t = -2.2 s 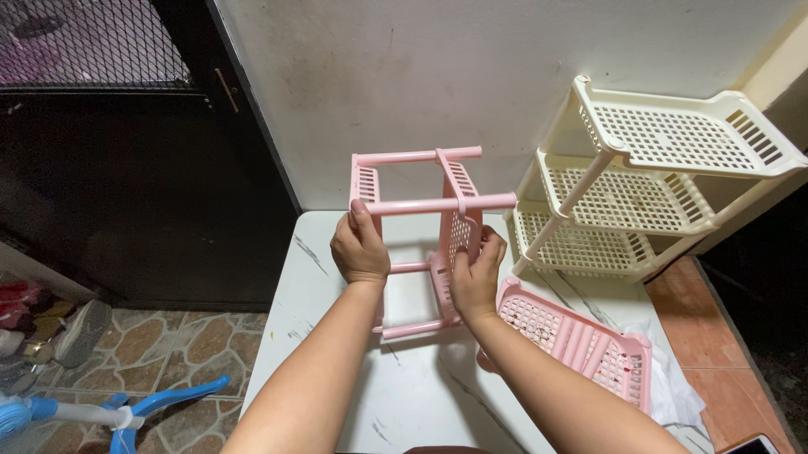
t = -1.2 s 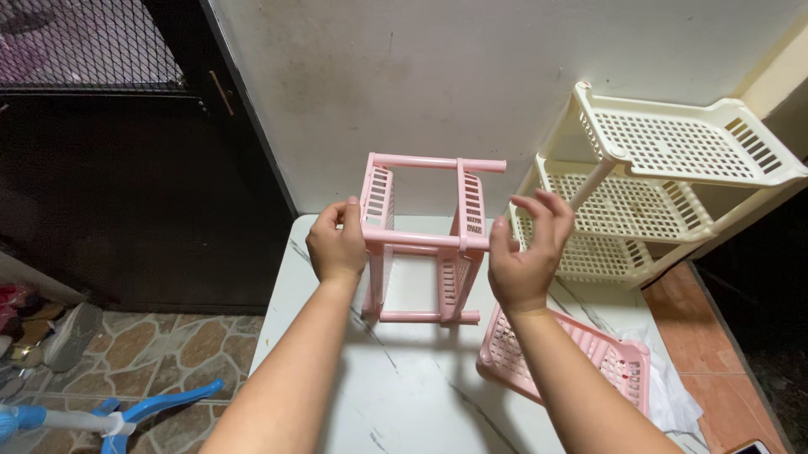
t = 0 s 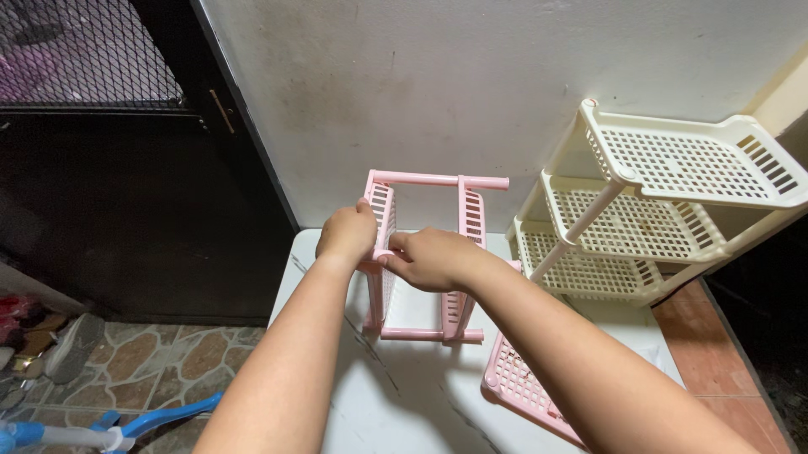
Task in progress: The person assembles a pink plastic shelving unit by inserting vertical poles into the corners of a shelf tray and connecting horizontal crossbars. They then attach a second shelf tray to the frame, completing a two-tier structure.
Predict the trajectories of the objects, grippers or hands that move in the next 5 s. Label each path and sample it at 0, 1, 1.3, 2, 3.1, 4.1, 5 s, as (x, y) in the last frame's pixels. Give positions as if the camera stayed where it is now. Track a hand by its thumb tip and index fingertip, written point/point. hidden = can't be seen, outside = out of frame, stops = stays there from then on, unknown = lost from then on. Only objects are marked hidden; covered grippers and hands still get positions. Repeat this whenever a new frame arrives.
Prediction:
right hand: (381, 262)/(392, 255) (383, 269)/(402, 259) (383, 266)/(401, 263) (372, 258)/(388, 267) (376, 269)/(398, 261) (371, 268)/(395, 262) (374, 265)/(386, 238)

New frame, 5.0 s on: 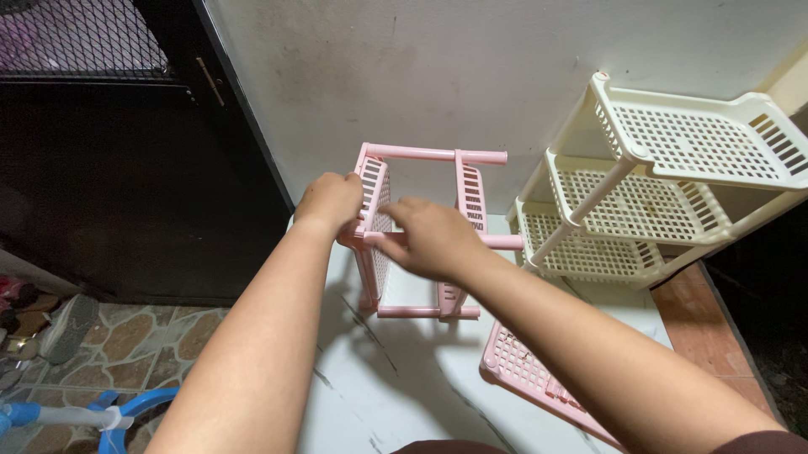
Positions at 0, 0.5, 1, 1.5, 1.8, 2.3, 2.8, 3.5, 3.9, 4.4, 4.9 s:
pink plastic shelving unit: (418, 232) (415, 233) (421, 236) (421, 240) (422, 246) (426, 256) (423, 264) (425, 265) (422, 266) (421, 256) (423, 272)
left hand: (350, 176)/(357, 203) (356, 156)/(358, 178) (365, 147)/(363, 159) (366, 158)/(368, 154) (373, 149)/(367, 157) (372, 145)/(370, 170) (365, 163)/(367, 189) (367, 160)/(374, 185) (359, 162)/(368, 183) (358, 156)/(364, 176) (360, 162)/(370, 202)
right hand: (372, 244)/(384, 216) (427, 184)/(437, 168) (447, 175)/(464, 137) (456, 181)/(469, 131) (463, 177)/(473, 128) (434, 191)/(453, 182) (418, 204)/(437, 192) (385, 189)/(397, 197) (382, 194)/(397, 193) (377, 189)/(398, 185) (386, 190)/(400, 192)

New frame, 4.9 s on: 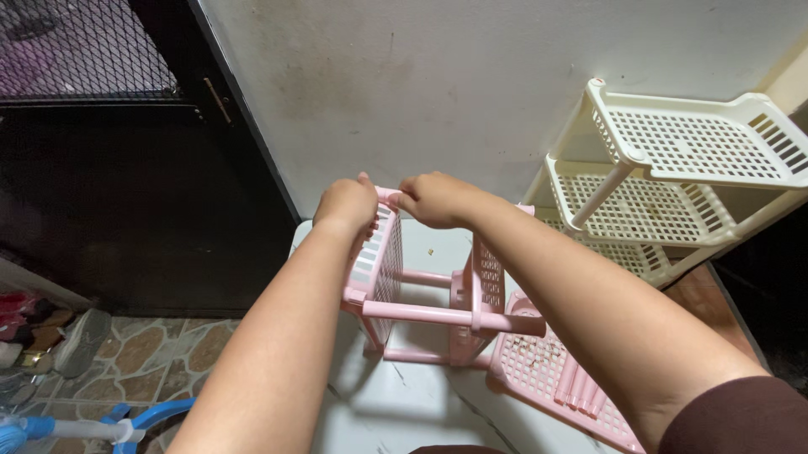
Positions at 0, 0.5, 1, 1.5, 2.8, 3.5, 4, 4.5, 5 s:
left hand: (363, 173)/(374, 212) (358, 176)/(367, 219) (356, 179)/(366, 214) (351, 180)/(363, 211) (376, 173)/(369, 218) (366, 173)/(362, 208) (364, 176)/(364, 210) (363, 176)/(358, 208) (346, 178)/(340, 208)

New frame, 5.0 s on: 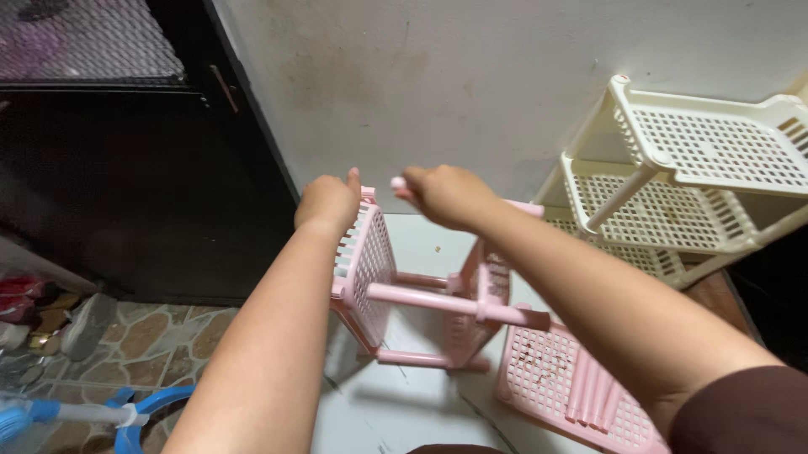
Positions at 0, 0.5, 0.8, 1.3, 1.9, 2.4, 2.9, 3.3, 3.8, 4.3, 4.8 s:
pink plastic shelving unit: (420, 281) (422, 281) (424, 282) (421, 286) (423, 288) (426, 277) (431, 256) (436, 270) (431, 277) (437, 280) (421, 282)
left hand: (353, 171)/(347, 202) (342, 172)/(340, 205) (348, 170)/(344, 210) (356, 171)/(354, 214) (357, 165)/(352, 200) (356, 171)/(363, 197) (357, 161)/(366, 187) (367, 180)/(369, 205) (385, 225)/(383, 240) (387, 266)/(385, 274) (372, 265)/(370, 281)
right hand: (394, 189)/(411, 189) (397, 196)/(414, 192) (396, 199)/(414, 192) (415, 194)/(434, 189) (452, 166)/(476, 206) (456, 168)/(485, 198) (475, 175)/(506, 195) (487, 209)/(501, 224) (487, 239)/(498, 251) (478, 260)/(492, 269) (455, 255)/(475, 268)

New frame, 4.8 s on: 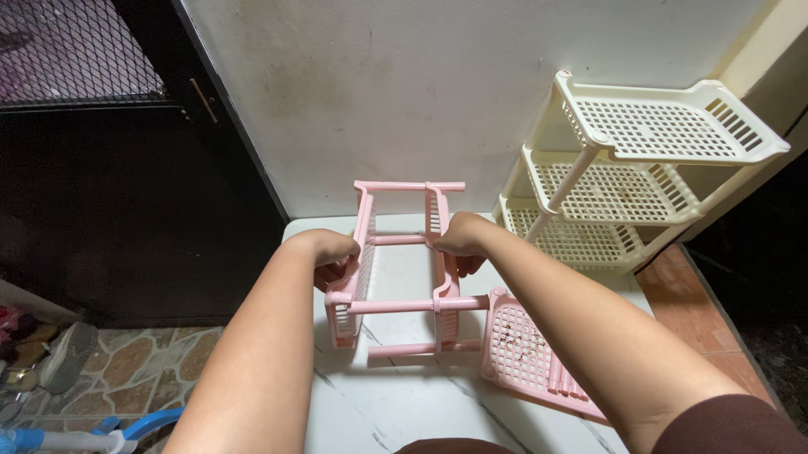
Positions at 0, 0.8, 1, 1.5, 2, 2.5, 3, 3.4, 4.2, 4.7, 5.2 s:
pink plastic shelving unit: (399, 271) (407, 278) (407, 277) (407, 272) (407, 271) (408, 275) (412, 298) (417, 308) (412, 307) (406, 310) (406, 304)
left hand: (351, 258)/(351, 274) (371, 260)/(360, 281) (367, 248)/(357, 260) (368, 221)/(360, 233) (372, 201)/(344, 186) (365, 223)/(352, 185) (371, 229)/(352, 206) (368, 213)/(358, 213) (357, 210)/(360, 212) (361, 210)/(365, 210) (363, 198)/(370, 209)
right hand: (429, 243)/(450, 255) (443, 249)/(466, 244) (435, 233)/(454, 203) (422, 211)/(432, 182) (407, 204)/(412, 173) (401, 208)/(398, 189) (391, 218)/(394, 206) (383, 225)/(396, 220) (385, 219)/(389, 222) (379, 217)/(389, 219) (381, 213)/(397, 214)

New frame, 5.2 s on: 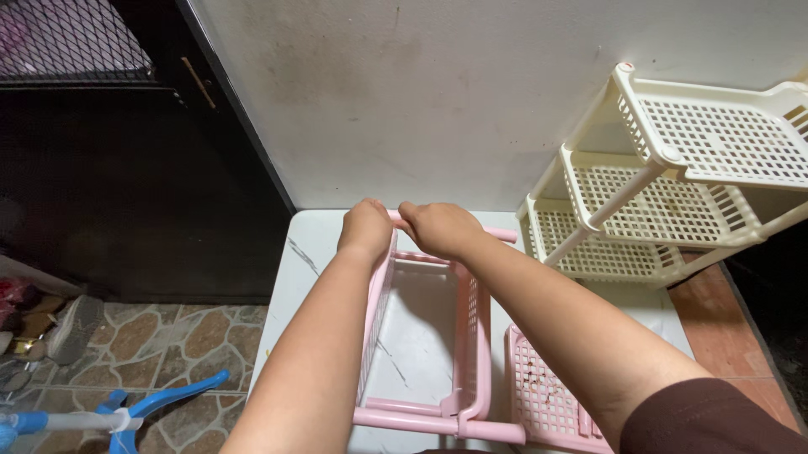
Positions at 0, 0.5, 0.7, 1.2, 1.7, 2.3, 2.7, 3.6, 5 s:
pink plastic shelving unit: (419, 327) (420, 325) (422, 323) (417, 325) (427, 317) (426, 325) (419, 321) (428, 314) (425, 310)
left hand: (375, 203)/(382, 214) (376, 204)/(381, 214) (381, 202)/(387, 214) (384, 198)/(389, 212) (384, 196)/(386, 209) (386, 199)/(388, 212) (384, 192)/(386, 205) (394, 201)/(388, 222) (387, 194)/(381, 207)
right hand: (396, 222)/(413, 222) (396, 220)/(410, 219) (393, 209)/(403, 220) (396, 212)/(414, 227) (395, 219)/(420, 220) (400, 214)/(413, 230) (399, 216)/(415, 219) (404, 204)/(415, 211) (406, 203)/(418, 211)

